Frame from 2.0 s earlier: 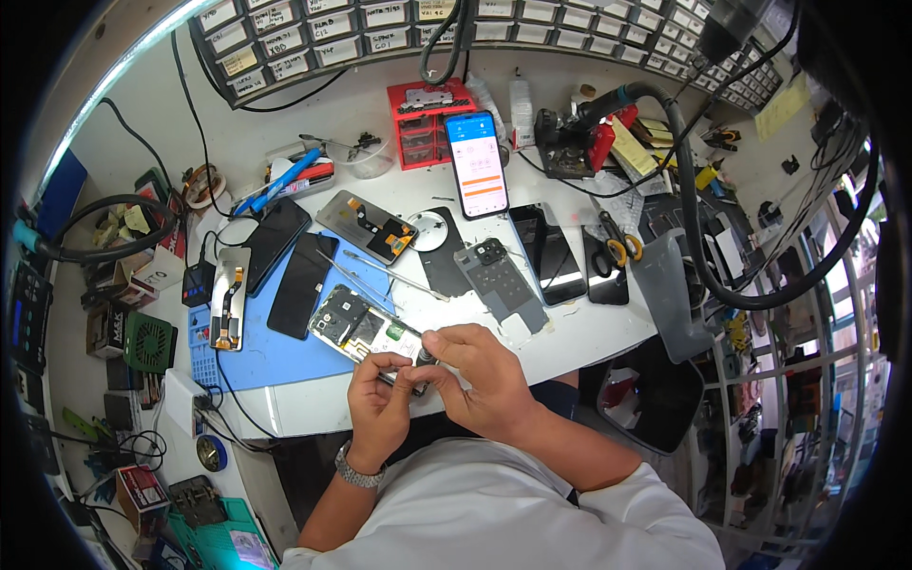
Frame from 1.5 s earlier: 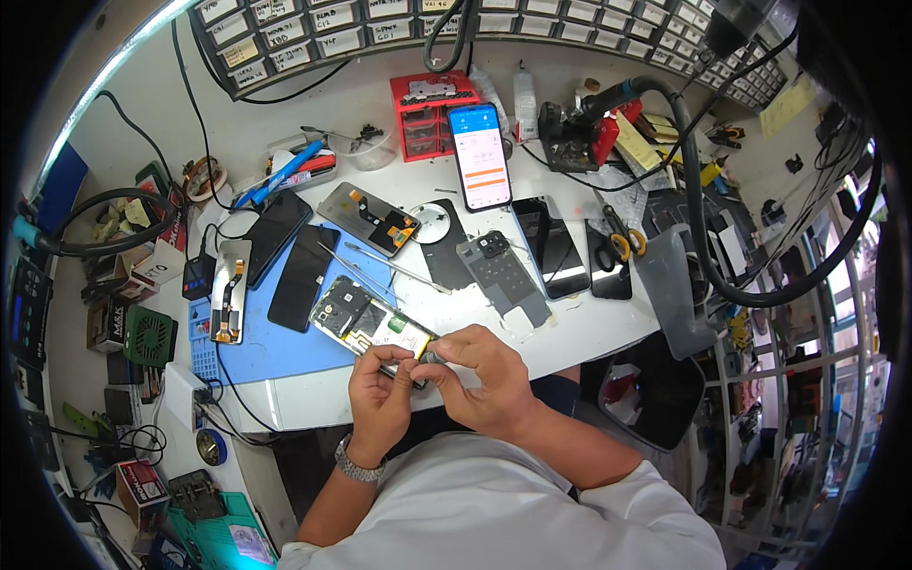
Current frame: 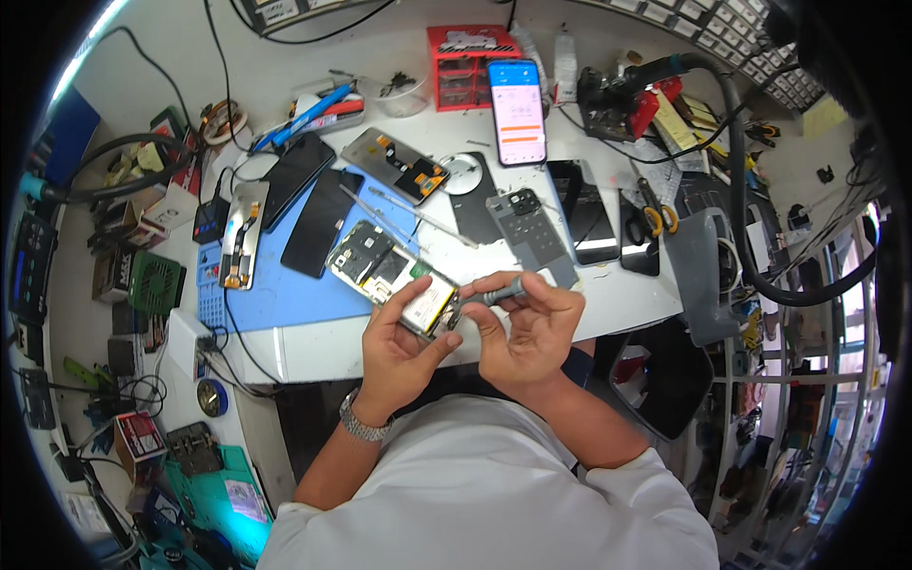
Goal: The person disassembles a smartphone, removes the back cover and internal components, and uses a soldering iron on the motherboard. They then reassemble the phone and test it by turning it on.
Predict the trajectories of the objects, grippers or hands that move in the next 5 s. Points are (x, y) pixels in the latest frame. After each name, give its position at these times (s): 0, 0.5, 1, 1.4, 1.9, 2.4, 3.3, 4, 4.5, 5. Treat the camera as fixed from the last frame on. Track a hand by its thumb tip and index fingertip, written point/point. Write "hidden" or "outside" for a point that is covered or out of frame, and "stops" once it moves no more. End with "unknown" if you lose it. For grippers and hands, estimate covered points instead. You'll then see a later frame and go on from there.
opened smartphone with exposed battery: (395, 279) (396, 279) (399, 278) (395, 279) (393, 277) (392, 277) (396, 278) (403, 281) (425, 298) (438, 313)
gray precision screwdriver: (494, 295) (485, 302) (453, 330) (459, 337) (445, 325) (443, 322) (448, 334) (571, 214) (578, 208) (559, 204)
left hand: (456, 338)/(429, 280) (458, 340)/(430, 270) (454, 342)/(427, 271) (450, 341)/(419, 275) (447, 341)/(415, 277) (447, 342)/(412, 274) (453, 338)/(416, 271) (446, 339)/(375, 255) (441, 321)/(387, 262) (446, 323)/(404, 263)
right hand: (467, 313)/(524, 275) (467, 320)/(505, 285) (454, 341)/(466, 316) (442, 343)/(449, 324) (440, 339)/(452, 319) (442, 336)/(450, 316) (442, 342)/(457, 316) (544, 228)/(587, 198) (553, 218)/(594, 190) (539, 218)/(577, 187)

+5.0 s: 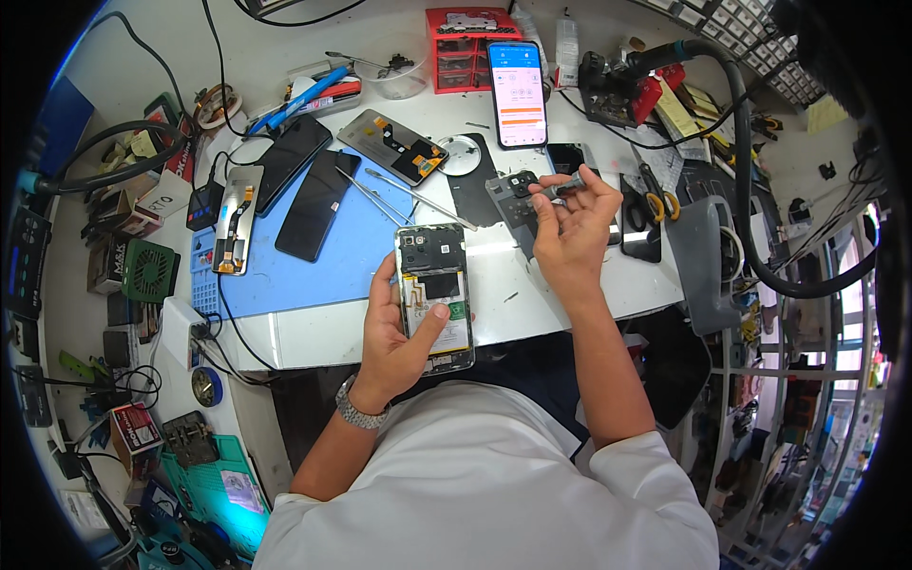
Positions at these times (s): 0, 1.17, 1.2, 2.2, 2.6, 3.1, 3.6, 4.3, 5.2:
gray precision screwdriver: (559, 187) (513, 261) (513, 263) (517, 264) (517, 255) (504, 241) (501, 249) (468, 259) (463, 258)
left hand: (443, 307)/(399, 247) (450, 306)/(446, 279) (450, 306)/(445, 280) (452, 306)/(450, 296) (453, 309)/(450, 298) stops
right hand: (538, 202)/(577, 170) (484, 283)/(543, 231) (483, 285)/(542, 233) (487, 284)/(548, 234) (492, 268)/(550, 222) (488, 250)/(536, 211) (479, 265)/(528, 221) (480, 273)/(470, 247) (467, 265)/(475, 239)

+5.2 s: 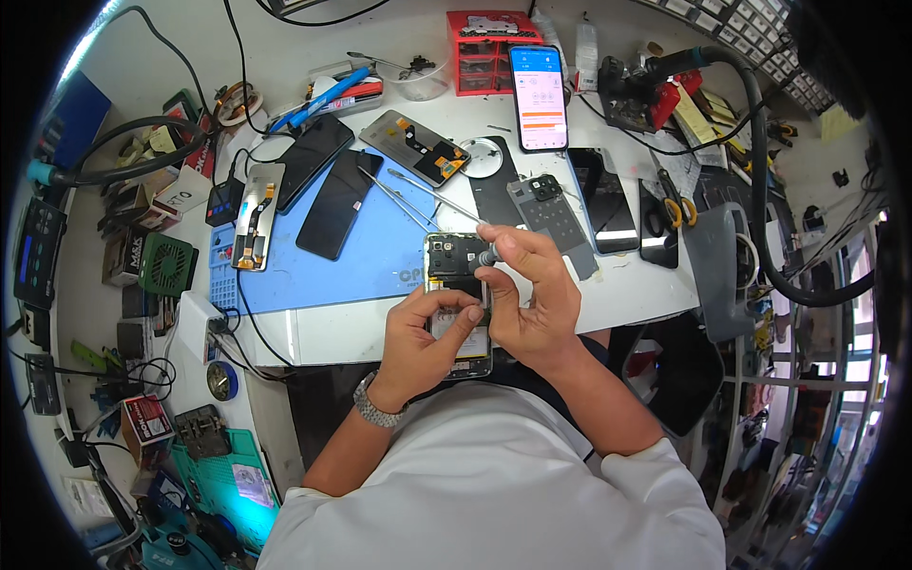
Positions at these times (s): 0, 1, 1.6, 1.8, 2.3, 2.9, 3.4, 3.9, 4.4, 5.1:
gray precision screwdriver: (486, 259) (535, 282) (535, 278) (535, 278) (537, 263) (513, 271) (514, 265) (508, 259) (525, 258) (571, 165)
left hand: (476, 316)/(472, 304) (475, 315)/(471, 308) (474, 312)/(469, 304) (475, 312)/(469, 302) (478, 311)/(460, 259) (477, 311)/(453, 253) (474, 313)/(450, 253) (474, 312)/(447, 249) (475, 312)/(442, 244) (476, 311)/(424, 239)
right hand: (490, 267)/(499, 241) (497, 300)/(569, 253) (498, 295)/(570, 249) (498, 296)/(569, 250) (512, 273)/(570, 240) (516, 276)/(535, 255) (503, 275)/(531, 246) (499, 274)/(526, 241) (519, 259)/(542, 230) (564, 170)/(572, 170)

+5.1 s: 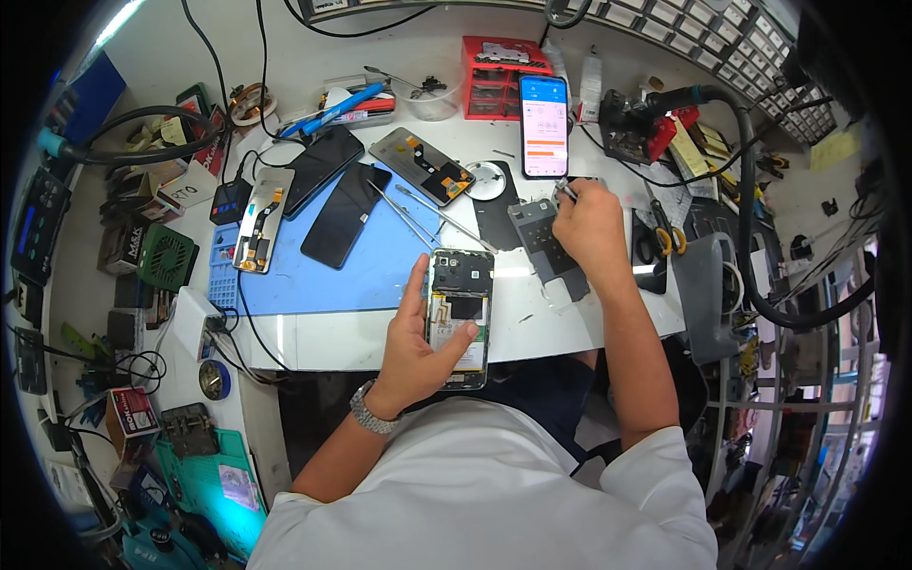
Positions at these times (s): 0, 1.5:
gray precision screwdriver: (569, 192) (584, 215)
right hand: (562, 197)/(569, 198) (558, 221)/(589, 190)

